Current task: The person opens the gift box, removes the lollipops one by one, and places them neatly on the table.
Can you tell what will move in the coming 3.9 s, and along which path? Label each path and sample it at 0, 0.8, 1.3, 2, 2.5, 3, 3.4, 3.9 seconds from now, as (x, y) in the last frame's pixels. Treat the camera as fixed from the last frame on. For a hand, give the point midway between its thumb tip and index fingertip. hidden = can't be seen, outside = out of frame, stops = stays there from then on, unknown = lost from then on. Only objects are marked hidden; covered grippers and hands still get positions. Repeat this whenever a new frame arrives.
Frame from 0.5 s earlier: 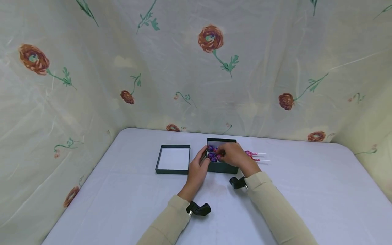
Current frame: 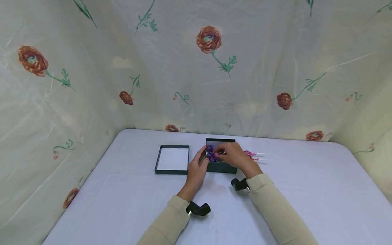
pink lollipop: (216, 154) (223, 143) (241, 147) (249, 156) (248, 160) (249, 164) stops
right hand: (219, 152) (225, 141) (241, 144) (250, 152) (252, 157) (249, 160) stops

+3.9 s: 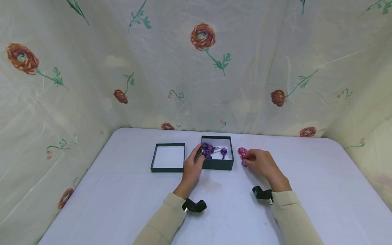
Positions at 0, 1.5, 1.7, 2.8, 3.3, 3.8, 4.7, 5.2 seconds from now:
right hand: (245, 157) (237, 151) (232, 151) (214, 153) (213, 155) stops

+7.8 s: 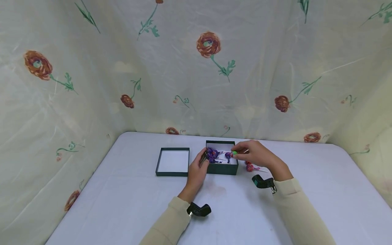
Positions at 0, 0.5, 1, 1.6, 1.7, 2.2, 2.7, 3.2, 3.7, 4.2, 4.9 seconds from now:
green lollipop: (235, 153) (244, 160) (250, 165) (252, 169) (252, 170) (251, 172) stops
right hand: (234, 152) (244, 159) (249, 163) (252, 167) (252, 168) (250, 170) (250, 169) (250, 168) (248, 165) (241, 160) (226, 156)

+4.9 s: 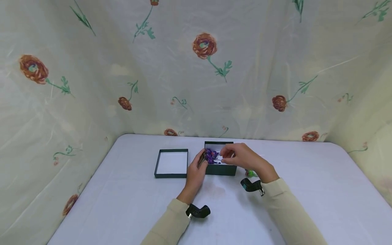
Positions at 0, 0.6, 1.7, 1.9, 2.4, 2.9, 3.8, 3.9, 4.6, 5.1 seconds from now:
red-pink lollipop: hidden hidden hidden hidden hidden (209, 161) (212, 158) (213, 157) (223, 149) (231, 148)
right hand: (224, 157) (215, 158) (213, 162) (212, 162) (212, 162) (212, 160) (216, 156) (216, 155) (227, 148) (234, 147)

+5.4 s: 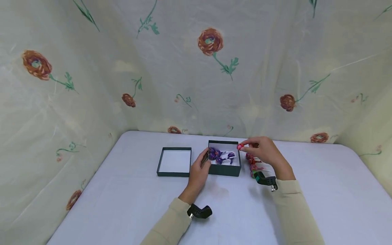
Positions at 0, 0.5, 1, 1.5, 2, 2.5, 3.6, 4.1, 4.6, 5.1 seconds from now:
red-pink lollipop: (239, 146) (249, 145) (249, 148) (250, 149) stops
right hand: (243, 146) (251, 145) (250, 147) (252, 148) (253, 149) (253, 147) (243, 142) (229, 146) (221, 150) (222, 153)

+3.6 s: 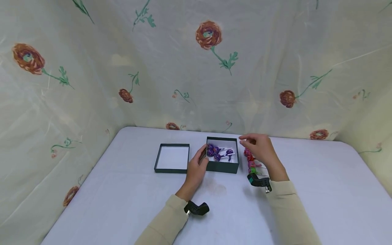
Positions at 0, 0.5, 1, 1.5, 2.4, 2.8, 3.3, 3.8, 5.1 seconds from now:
purple lollipop: hidden hidden hidden hidden (217, 151) (217, 151) (217, 151) (216, 151) (222, 143)
right hand: (241, 139) (228, 143) (220, 147) (220, 150) (219, 155) (220, 155) (220, 155) (219, 154) (225, 141)

